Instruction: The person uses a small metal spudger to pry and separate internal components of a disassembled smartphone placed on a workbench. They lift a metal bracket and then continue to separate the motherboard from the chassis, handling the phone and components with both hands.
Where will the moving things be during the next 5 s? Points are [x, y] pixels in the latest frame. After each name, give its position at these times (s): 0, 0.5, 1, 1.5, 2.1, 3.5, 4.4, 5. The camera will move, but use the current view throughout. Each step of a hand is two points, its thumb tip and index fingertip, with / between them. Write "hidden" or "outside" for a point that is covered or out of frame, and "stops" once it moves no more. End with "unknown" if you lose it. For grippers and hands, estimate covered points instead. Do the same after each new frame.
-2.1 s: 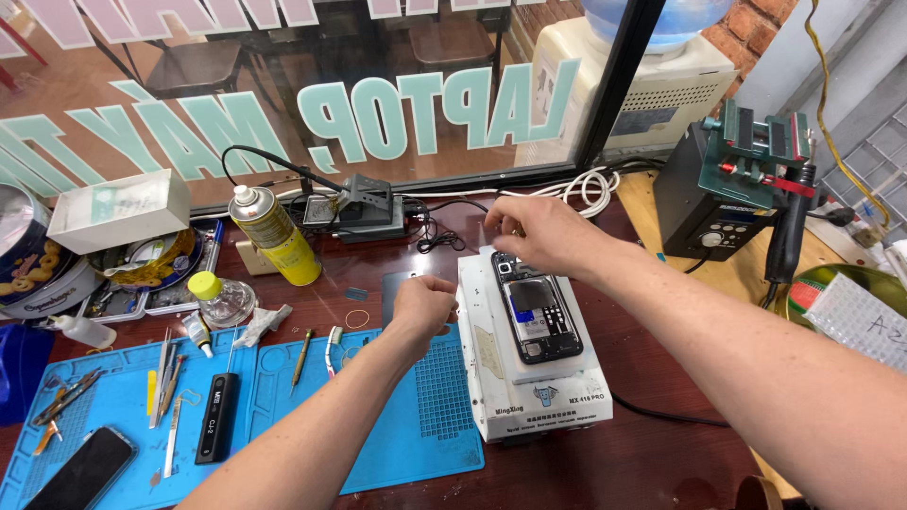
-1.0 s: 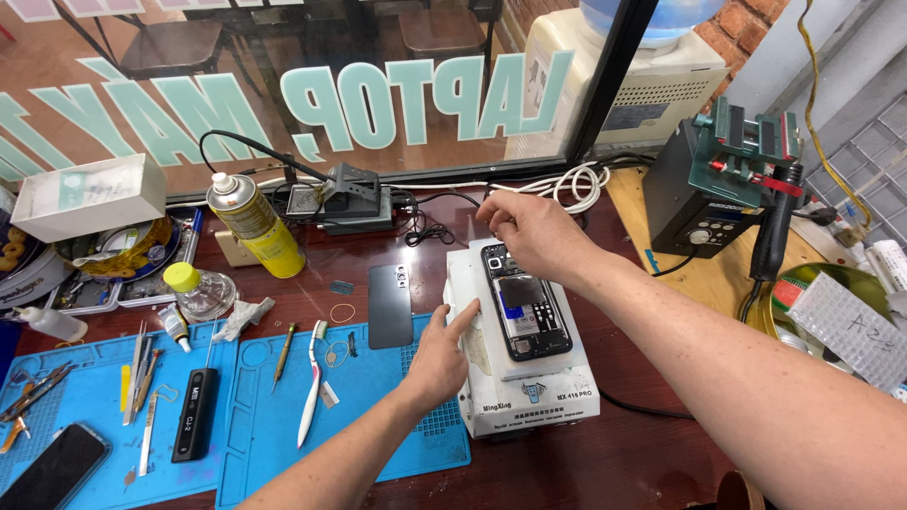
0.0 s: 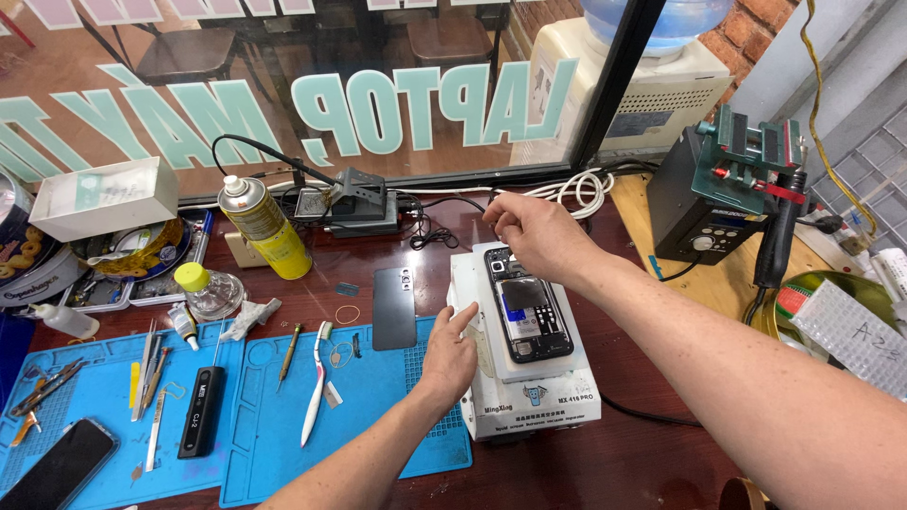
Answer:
thin brass-colored metal spudger: [506, 194] [501, 219] [503, 222] [519, 225] [527, 229] [503, 189] [510, 192] [535, 216]
left hand: [464, 343]/[474, 307] [451, 287]/[447, 275] [488, 264]/[486, 252] [490, 271]/[485, 253] [505, 295]/[473, 251] [508, 298]/[481, 249] [501, 280]/[479, 237] [473, 252]/[473, 248]
right hand: [505, 230]/[492, 223] [508, 225]/[495, 215] [505, 228]/[491, 218] [524, 228]/[507, 210] [531, 230]/[515, 212] [504, 213]/[492, 211] [517, 231]/[508, 222] [528, 211]/[528, 198]

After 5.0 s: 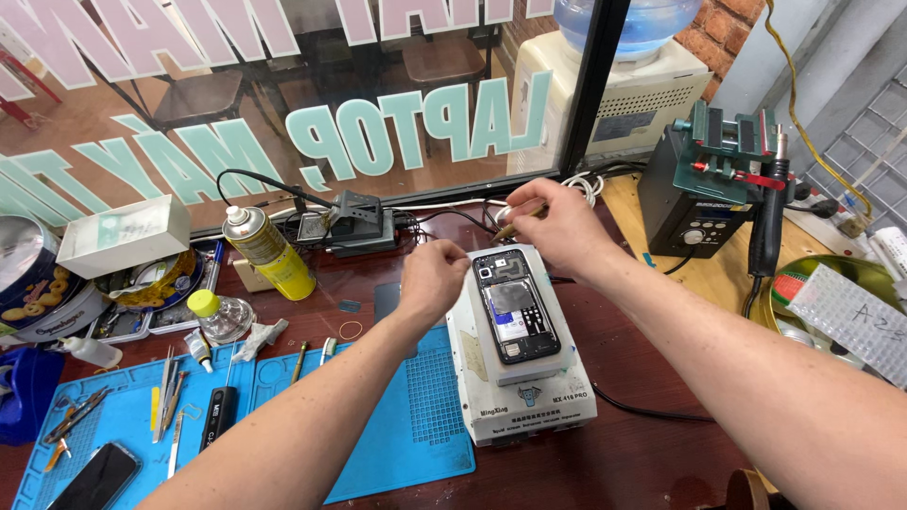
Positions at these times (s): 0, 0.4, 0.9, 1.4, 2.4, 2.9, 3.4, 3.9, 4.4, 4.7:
thin brass-colored metal spudger: [519, 222] [542, 235] [532, 232] [547, 233] [531, 236] [534, 239] [501, 241] [495, 240] [493, 242] hidden
left hand: [464, 261]/[464, 258] [457, 278]/[456, 272] [449, 288]/[454, 280] [450, 272]/[452, 268] [465, 310]/[471, 310] [474, 318]/[475, 315] [478, 283]/[467, 258] [478, 290]/[471, 260] stops
right hand: [511, 218]/[511, 206] [532, 235]/[530, 224] [526, 225]/[524, 217] [541, 226]/[538, 217] [527, 230]/[524, 222] [529, 233]/[527, 223] [500, 235]/[497, 220] [495, 234]/[492, 219] [495, 229]/[493, 217] [474, 229]/[475, 220]

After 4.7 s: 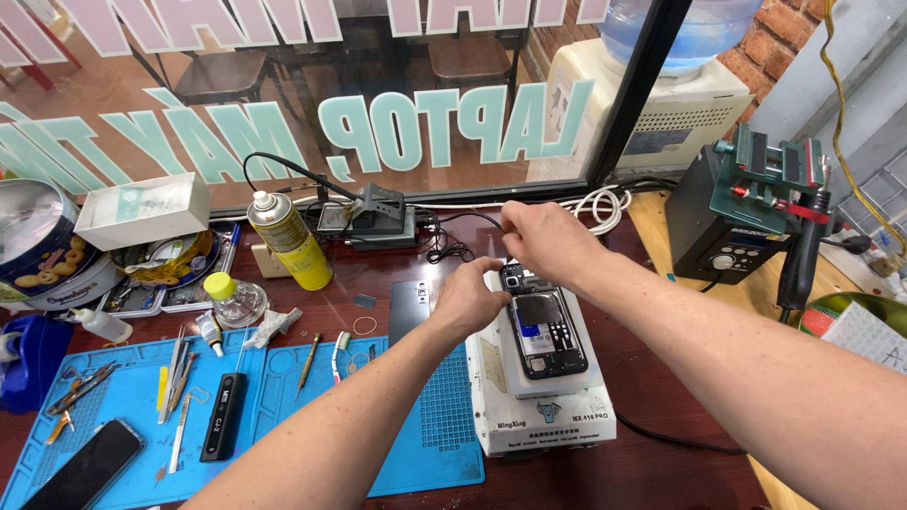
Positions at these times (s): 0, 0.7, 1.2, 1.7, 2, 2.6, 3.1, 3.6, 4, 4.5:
thin brass-colored metal spudger: hidden hidden hidden hidden hidden [527, 240] [554, 247] [570, 245] stops
left hand: [510, 300]/[501, 266] [508, 298]/[499, 265] [509, 298]/[500, 263] [508, 298]/[499, 265] [507, 299]/[496, 263] [495, 281]/[486, 261] [473, 293]/[468, 291] [481, 292]/[480, 284] [482, 291]/[482, 276] [480, 297]/[484, 290]
right hand: [508, 235]/[509, 226] [506, 231]/[481, 228] [507, 233]/[492, 221] [502, 226]/[492, 226] [500, 235]/[490, 223] [528, 232]/[516, 219] [551, 238]/[547, 228] [565, 240]/[564, 226] [571, 237]/[570, 222] [574, 239]/[571, 225]

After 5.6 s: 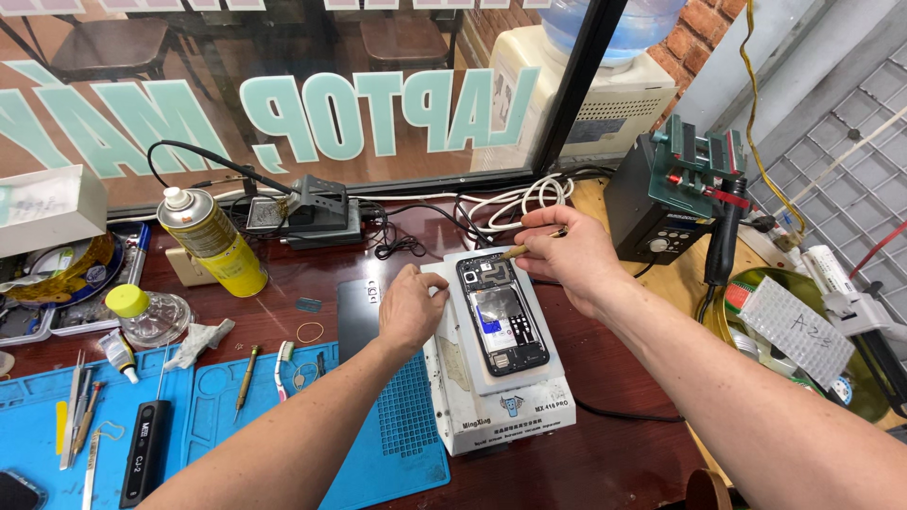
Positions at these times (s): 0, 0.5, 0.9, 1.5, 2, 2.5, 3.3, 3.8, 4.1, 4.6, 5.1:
left hand: [445, 295]/[445, 288] [444, 292]/[443, 285] [440, 281]/[440, 280] [442, 291]/[448, 285] [445, 295]/[450, 292] [447, 313]/[451, 299] [438, 342]/[457, 320] [437, 340]/[456, 324] [440, 341]/[457, 332] [450, 291]/[450, 279] [499, 301]/[491, 290]
right hand: [527, 239]/[525, 225] [523, 232]/[521, 218] [525, 230]/[522, 216] [528, 231]/[526, 216] [528, 235]/[525, 222] [525, 240]/[522, 226] [515, 243]/[513, 233] [515, 250]/[513, 237] [520, 251]/[518, 238] [541, 231]/[541, 216] [543, 239]/[540, 227]

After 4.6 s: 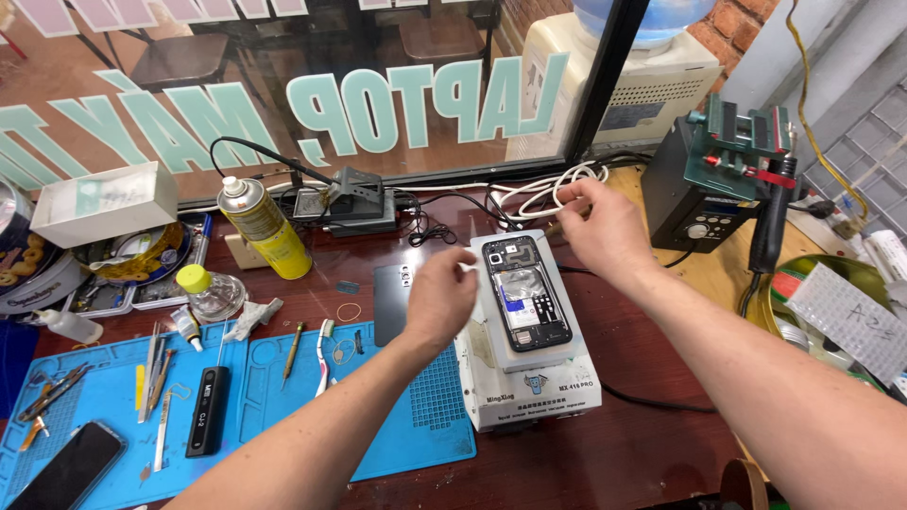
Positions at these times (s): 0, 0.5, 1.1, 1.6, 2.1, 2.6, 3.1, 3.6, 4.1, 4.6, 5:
thin brass-colored metal spudger: [565, 221] [566, 230] [531, 214] [508, 190] [512, 186] [531, 216] [531, 215] [554, 209] [597, 225] [589, 234] [572, 232]
left hand: [472, 270]/[473, 259] [520, 280]/[513, 270] [511, 280]/[501, 283] [506, 279]/[501, 279] [504, 273]/[510, 267] [510, 259]/[504, 245] [507, 260]/[505, 252] [521, 252]/[515, 242] [530, 241]/[527, 245] [492, 212]/[480, 220] [449, 252]/[447, 253]
right hand: [562, 211]/[562, 196] [564, 219]/[562, 208] [538, 211]/[539, 209] [527, 217]/[505, 212] [535, 202]/[520, 201] [545, 215]/[532, 208] [543, 217]/[533, 211] [552, 201]/[544, 190] [599, 215]/[593, 202] [587, 224]/[583, 212] [568, 221]/[563, 211]

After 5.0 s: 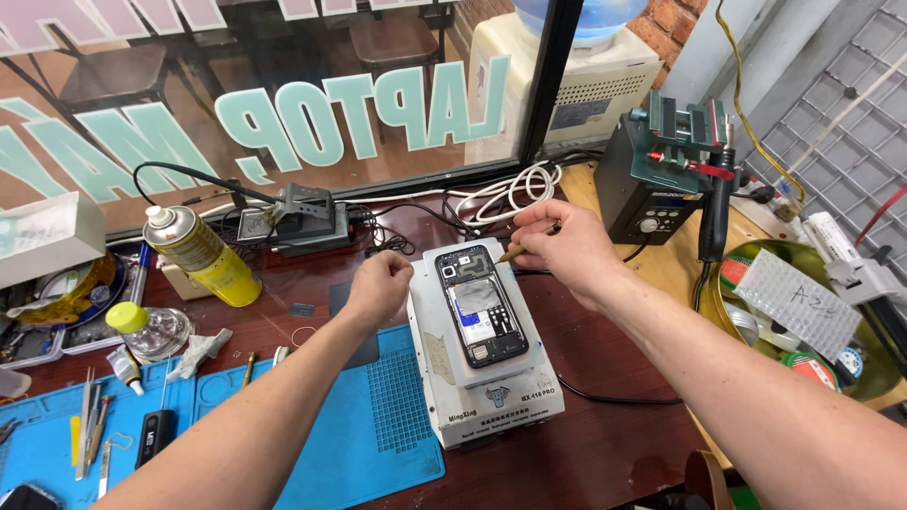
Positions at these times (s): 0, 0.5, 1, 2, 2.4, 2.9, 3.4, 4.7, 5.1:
thin brass-colored metal spudger: [526, 245] [520, 243] [513, 254] [477, 236] [476, 236] [475, 234] hidden [506, 233] [536, 238]
left hand: [409, 270]/[407, 271] [423, 278]/[423, 280] [433, 276]/[441, 257] [458, 298]/[473, 283] [470, 301]/[474, 284] [464, 291]/[472, 281] [467, 289]/[474, 280] [470, 275]/[472, 261] [487, 276]/[491, 272]
right hand: [521, 235]/[515, 224] [516, 234]/[511, 223] [511, 244]/[505, 235] [488, 245]/[494, 238] [487, 244]/[472, 231] [491, 226]/[478, 226] [494, 239]/[471, 229] [506, 230]/[494, 221] [533, 232]/[528, 226]

